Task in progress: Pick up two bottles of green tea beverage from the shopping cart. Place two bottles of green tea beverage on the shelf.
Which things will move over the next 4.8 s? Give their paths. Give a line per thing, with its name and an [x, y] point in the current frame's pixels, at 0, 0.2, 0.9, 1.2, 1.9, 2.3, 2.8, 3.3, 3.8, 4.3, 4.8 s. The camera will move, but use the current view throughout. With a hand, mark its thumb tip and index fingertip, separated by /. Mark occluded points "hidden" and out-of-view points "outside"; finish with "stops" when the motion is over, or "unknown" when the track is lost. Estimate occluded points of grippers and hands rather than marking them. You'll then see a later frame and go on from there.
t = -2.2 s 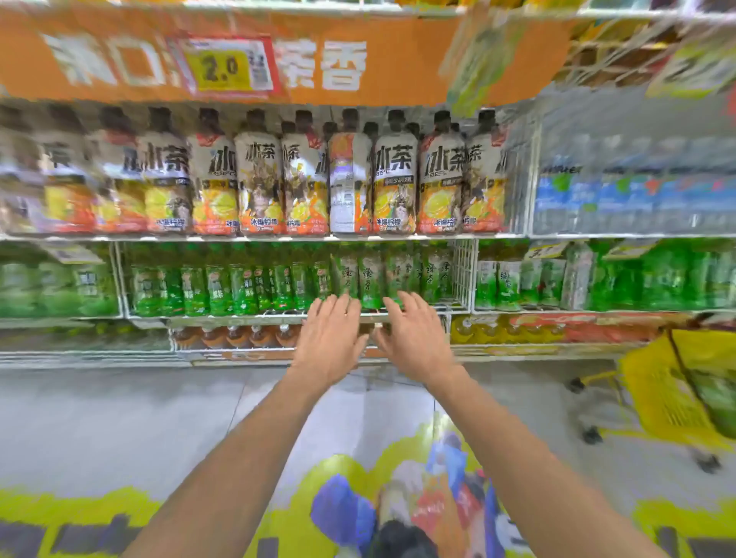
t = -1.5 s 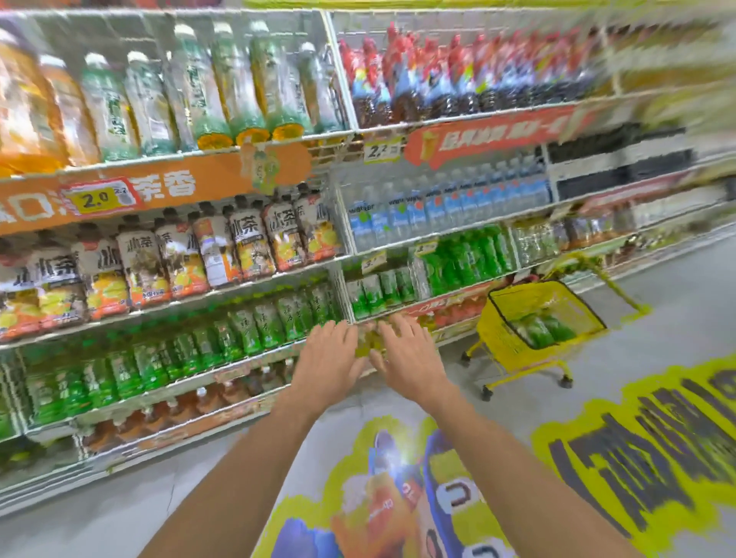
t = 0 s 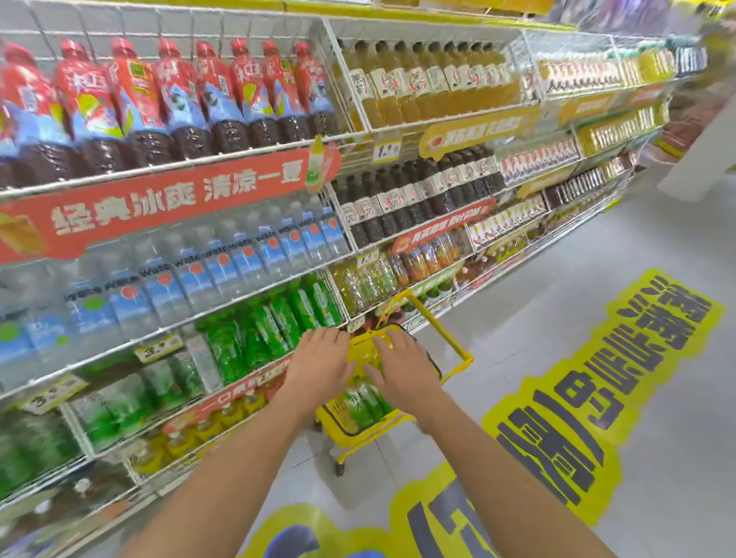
green tea bottle: hidden hidden hidden [360, 380] [360, 380] [357, 391] [358, 390] [369, 343] [376, 329] [334, 458] outside
green tea bottle: hidden hidden hidden [381, 370] [381, 370] [379, 378] [383, 372] [388, 330] [393, 309] [333, 414] outside
left hand: [355, 365]/[344, 343] [364, 340]/[349, 325] [381, 349]/[366, 347] [376, 375]/[361, 370] [367, 396]/[353, 395] [362, 401]/[346, 407] [363, 400]/[348, 407] [374, 356]/[356, 367] [372, 337]/[353, 352] [316, 444]/[298, 484] outside
right hand: [365, 363]/[377, 336] [368, 337]/[373, 312] [389, 345]/[387, 338] [382, 378]/[378, 364] [378, 386]/[382, 376] [372, 390]/[382, 378] [376, 384]/[384, 371] [376, 348]/[384, 334] [367, 330]/[363, 311] [298, 445]/[282, 404] outside

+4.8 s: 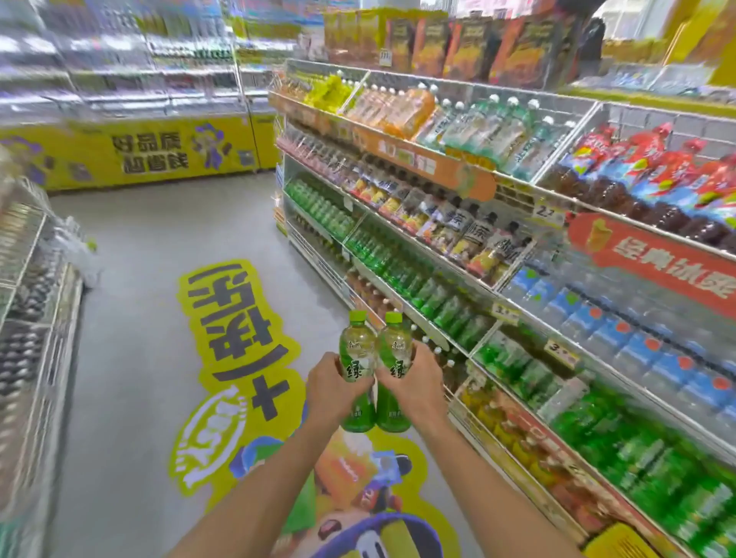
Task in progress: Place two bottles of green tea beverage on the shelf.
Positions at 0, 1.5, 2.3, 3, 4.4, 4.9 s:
green tea bottle: [358, 372] [405, 250] [447, 304] [461, 317] stops
green tea bottle: [393, 372] [418, 255] [457, 314] [473, 327] stops
left hand: [374, 375]/[349, 371] [411, 260]/[406, 256] [450, 314]/[443, 309] [470, 323]/[457, 321] [414, 282]/[425, 273] [396, 280]/[405, 272]
right hand: [375, 364]/[399, 349] [413, 254]/[433, 257] [454, 312]/[467, 317] [472, 322]/[485, 325] [422, 282]/[441, 285] [399, 282]/[415, 284]

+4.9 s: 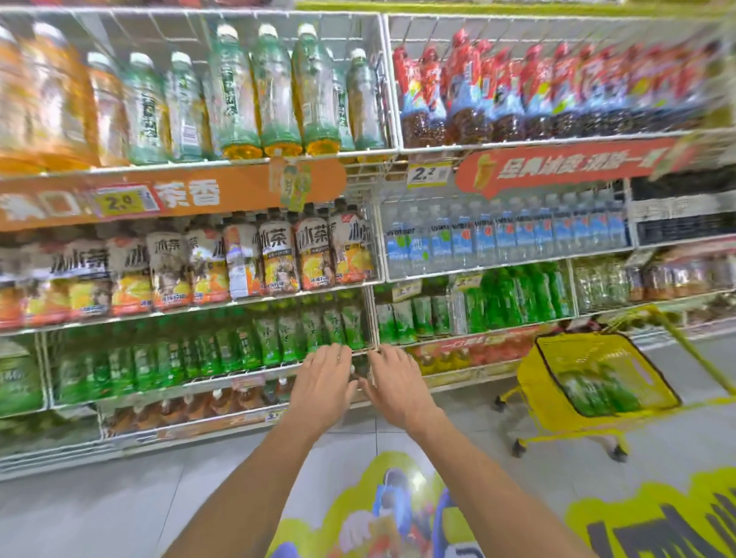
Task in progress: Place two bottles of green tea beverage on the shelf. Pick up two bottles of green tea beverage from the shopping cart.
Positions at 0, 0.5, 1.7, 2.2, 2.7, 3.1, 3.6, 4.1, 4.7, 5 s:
green tea bottle: hidden hidden hidden [565, 403] [565, 403] [565, 403] [562, 403] [594, 373] [648, 321] [645, 355]
green tea bottle: hidden hidden hidden hidden [625, 376] [625, 376] [618, 379] [655, 356] [711, 295] [704, 316]
left hand: [357, 383]/[347, 360] [510, 368]/[503, 350] [732, 319]/[723, 302] [671, 323]/[650, 313] [630, 383]/[611, 374] [602, 397]/[587, 393] [586, 396]/[568, 397] [625, 367]/[605, 368] [708, 311]/[682, 319] [722, 340]/[684, 357]
right hand: [362, 380]/[372, 359] [521, 370]/[530, 353] outside [680, 320]/[669, 308] [639, 378]/[632, 376] [623, 389]/[627, 388] [614, 392]/[620, 388] [648, 371]/[657, 367] [701, 313]/[697, 299] [695, 337]/[685, 315]

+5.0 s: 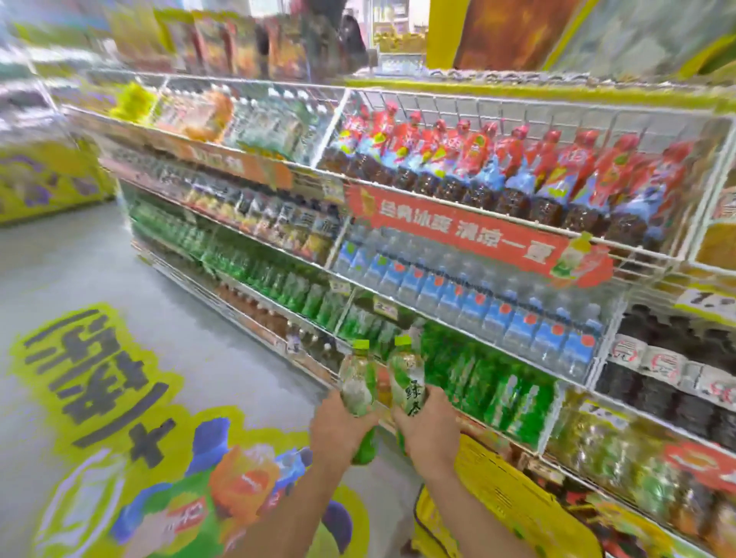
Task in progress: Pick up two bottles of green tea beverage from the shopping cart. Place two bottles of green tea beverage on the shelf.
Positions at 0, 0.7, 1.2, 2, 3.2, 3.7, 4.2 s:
green tea bottle: [359, 399] [164, 368] [157, 310] [217, 264] [289, 284] stops
green tea bottle: [407, 394] [180, 351] [169, 289] [212, 246] [288, 286] [292, 290] [295, 292]
left hand: [382, 410]/[354, 404] [160, 373]/[143, 373] [155, 305]/[143, 308] [206, 258]/[205, 255] [281, 287]/[281, 282] stops
right hand: [389, 407]/[418, 396] [173, 364]/[199, 355] [165, 300]/[184, 295] [209, 253]/[225, 252] [282, 287]/[296, 291] [290, 294]/[296, 297] [292, 294]/[300, 298]

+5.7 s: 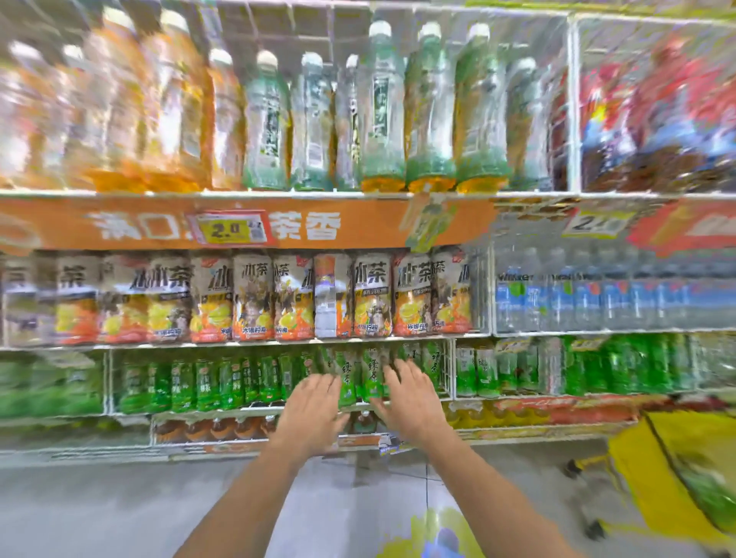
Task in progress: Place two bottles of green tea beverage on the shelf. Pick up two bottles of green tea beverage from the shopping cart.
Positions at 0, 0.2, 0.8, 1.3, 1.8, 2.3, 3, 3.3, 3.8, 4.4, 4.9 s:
green tea bottle: hidden hidden [706, 490] [706, 490] [706, 490] [706, 490] [706, 490] [706, 490] [706, 486] outside outside
green tea bottle: hidden hidden [723, 492] [723, 492] [723, 492] [723, 492] [723, 492] [723, 492] [714, 487] outside outside
left hand: [349, 410]/[339, 372] [359, 431]/[349, 390] outside/[711, 532] outside outside outside outside outside/[721, 476] [719, 484]/[699, 478] outside outside
right hand: [372, 394]/[387, 361] [383, 417]/[397, 381] outside outside outside outside outside outside [713, 483]/[716, 479] outside outside

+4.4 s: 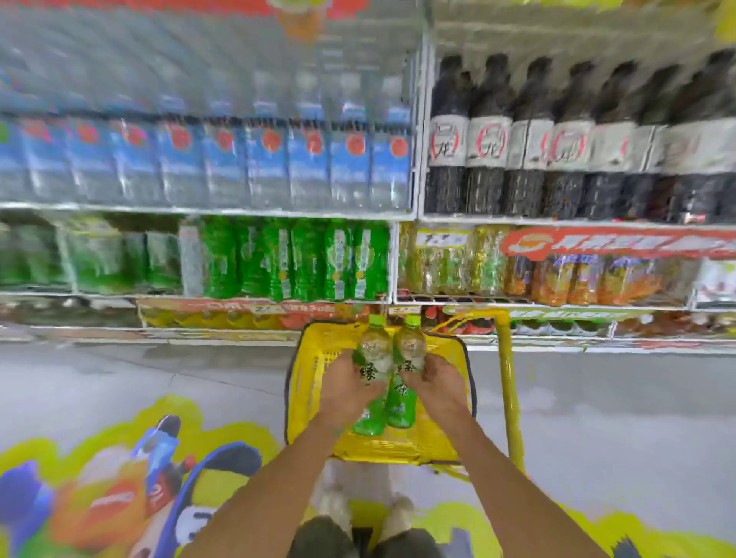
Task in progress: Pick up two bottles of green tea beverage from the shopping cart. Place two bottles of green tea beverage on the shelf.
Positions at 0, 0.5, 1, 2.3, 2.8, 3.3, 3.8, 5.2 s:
green tea bottle: [373, 375] [207, 366] outside outside outside outside stops
green tea bottle: [406, 372] [276, 328] outside outside outside [3, 253] [5, 253] [12, 253]
left hand: [386, 386]/[365, 365] [237, 370]/[191, 342] outside outside outside outside outside outside
right hand: [400, 375]/[411, 367] [243, 336]/[291, 323] outside outside outside outside/[17, 257] [1, 244]/[17, 256] [1, 246]/[29, 252]

